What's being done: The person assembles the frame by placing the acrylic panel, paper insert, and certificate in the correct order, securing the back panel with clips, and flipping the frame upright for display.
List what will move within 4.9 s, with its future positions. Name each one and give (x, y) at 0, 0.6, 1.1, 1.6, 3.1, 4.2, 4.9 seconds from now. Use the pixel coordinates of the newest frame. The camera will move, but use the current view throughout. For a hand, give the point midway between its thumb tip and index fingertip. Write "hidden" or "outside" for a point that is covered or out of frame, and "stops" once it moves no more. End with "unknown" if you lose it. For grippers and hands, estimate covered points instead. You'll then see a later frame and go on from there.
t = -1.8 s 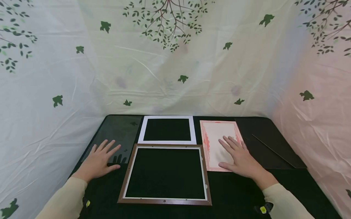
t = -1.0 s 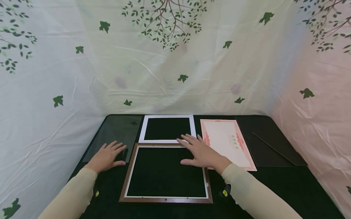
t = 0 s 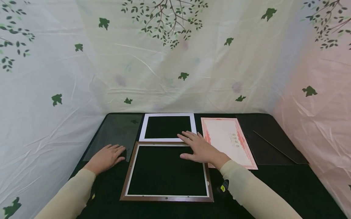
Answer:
clear acrylic panel: (115, 135) (115, 135) (115, 134) (121, 140) (131, 141) (153, 146) (165, 147)
left hand: (125, 154) (126, 156) (124, 152) (136, 151) (138, 159) (136, 153) (138, 140)
right hand: (180, 145) (179, 146) (174, 148) (155, 149) (144, 158) (178, 149) (193, 144)

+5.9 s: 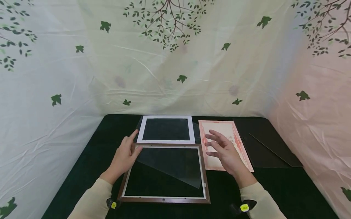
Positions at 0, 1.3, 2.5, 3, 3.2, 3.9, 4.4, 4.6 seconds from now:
clear acrylic panel: (169, 150) (165, 171) stops
left hand: (140, 138) (139, 165) (140, 166) (140, 167) (140, 168) (140, 170) stops
right hand: (210, 136) (196, 159) (196, 160) (195, 161) (195, 160) (197, 162) (196, 166) (196, 166)

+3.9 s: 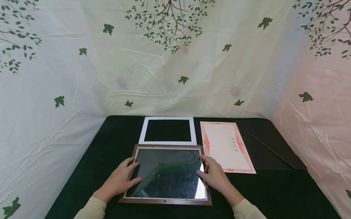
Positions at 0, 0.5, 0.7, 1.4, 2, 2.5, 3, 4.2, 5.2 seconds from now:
left hand: (141, 171) (144, 172) (144, 172) (144, 173) (148, 176) unknown
right hand: (198, 164) (197, 167) (197, 168) (197, 169) (197, 166) (195, 168) (198, 158) (191, 136) (189, 134)

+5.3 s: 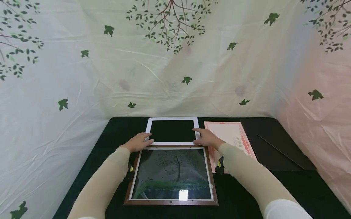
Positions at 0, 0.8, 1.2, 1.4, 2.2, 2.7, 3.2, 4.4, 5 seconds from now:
white paper mat border: (173, 131) (173, 127) (175, 128) (176, 132) (179, 154) (178, 163) (177, 169) (172, 173) (172, 174)
left hand: (153, 137) (151, 137) (152, 141) (152, 144) (150, 167) (147, 171) (149, 171) (145, 174) (145, 174)
right hand: (193, 135) (197, 129) (201, 133) (202, 138) (207, 160) (208, 169) (208, 175) (207, 182) (207, 179)

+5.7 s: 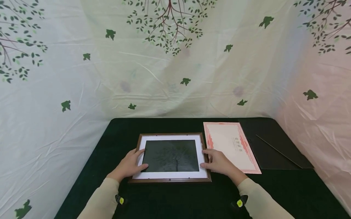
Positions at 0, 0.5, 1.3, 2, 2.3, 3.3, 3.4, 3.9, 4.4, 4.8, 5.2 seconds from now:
red-bordered certificate: (229, 147) (229, 147) (229, 147) (229, 147) (229, 147) (228, 146) (228, 146) (229, 144) (229, 146) (231, 146) (233, 138)
left hand: (147, 156) (148, 150) (166, 150) (215, 160) (220, 166) (219, 168) (219, 168) (220, 164) (225, 166) (220, 163) (208, 154)
right hand: (201, 158) (199, 154) (227, 161) (236, 166) (234, 166) (239, 164) (242, 162) (256, 161) (252, 159) (254, 156) (259, 148)

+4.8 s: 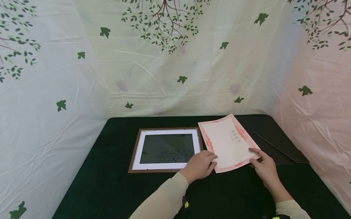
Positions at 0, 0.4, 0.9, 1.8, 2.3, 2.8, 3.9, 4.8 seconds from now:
red-bordered certificate: (228, 143) (230, 135) (225, 136) (193, 133) (192, 134) (186, 130) (186, 131) (185, 134)
left hand: (217, 160) (205, 152) (204, 150) (188, 142) (180, 139) (169, 135) (155, 130) (154, 130)
right hand: (251, 152) (256, 144) (238, 133) (191, 132) (191, 134) (195, 131) (216, 126) (212, 130)

